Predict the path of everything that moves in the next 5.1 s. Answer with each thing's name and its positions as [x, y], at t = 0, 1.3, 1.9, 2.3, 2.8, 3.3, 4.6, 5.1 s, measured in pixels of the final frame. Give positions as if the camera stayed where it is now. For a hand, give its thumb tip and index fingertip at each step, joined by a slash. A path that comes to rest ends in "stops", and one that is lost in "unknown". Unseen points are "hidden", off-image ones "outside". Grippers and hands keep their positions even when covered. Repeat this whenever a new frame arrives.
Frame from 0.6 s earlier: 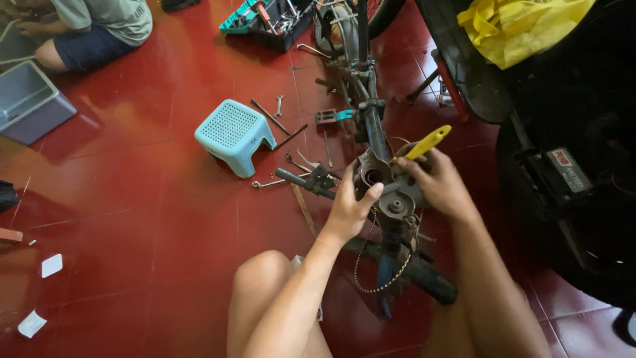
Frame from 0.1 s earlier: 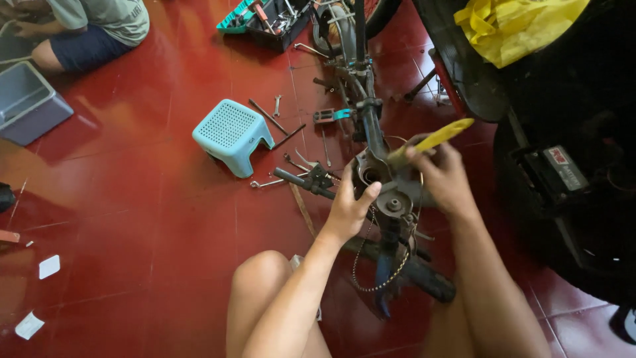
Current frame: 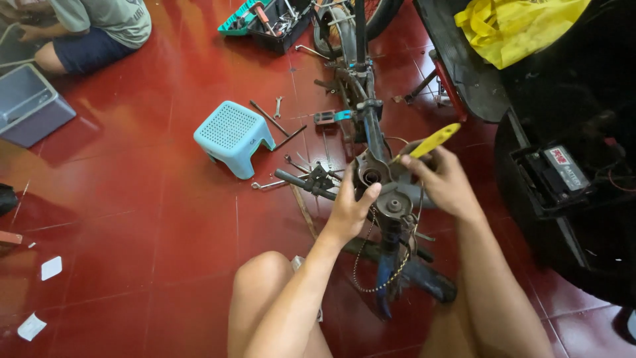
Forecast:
yellow-handled brush: [425, 146] [412, 143] [386, 154] [365, 124] [406, 163] [468, 237] [448, 258] [413, 269]
partly dismantled bicycle: [375, 163] [375, 162] [373, 162] [369, 166] [381, 163] [383, 172] [385, 188] [378, 178]
left hand: [393, 182]/[364, 157] [373, 180]/[357, 159] [363, 184]/[361, 159] [368, 189]/[361, 162] [384, 193]/[369, 164] [380, 194]/[375, 166] [435, 248]/[400, 213] [405, 243]/[394, 213]
right hand: [406, 161]/[408, 152] [391, 157]/[392, 147] [369, 172]/[378, 163] [353, 134]/[363, 128] [396, 188]/[405, 178] [443, 237]/[456, 234] [436, 274]/[441, 267] [400, 287]/[411, 275]

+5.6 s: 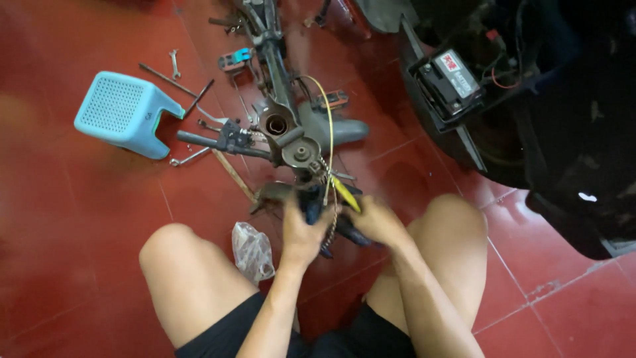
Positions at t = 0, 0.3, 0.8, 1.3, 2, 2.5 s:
yellow-handled brush: [346, 195] [352, 151] [335, 156] [324, 145] [318, 142] [322, 137]
partly dismantled bicycle: [280, 111] [286, 112] [280, 118] [270, 114] [270, 125] [272, 122]
left hand: [336, 204]/[297, 180] [333, 205]/[311, 187] [345, 208]/[290, 190] [342, 208]/[298, 188] [341, 227]/[314, 202] [323, 235]/[309, 226]
right hand: [341, 210]/[349, 211] [338, 169]/[342, 156] [327, 167]/[328, 166] [326, 166]/[338, 160] [324, 155]/[331, 153] [329, 150]/[331, 146]

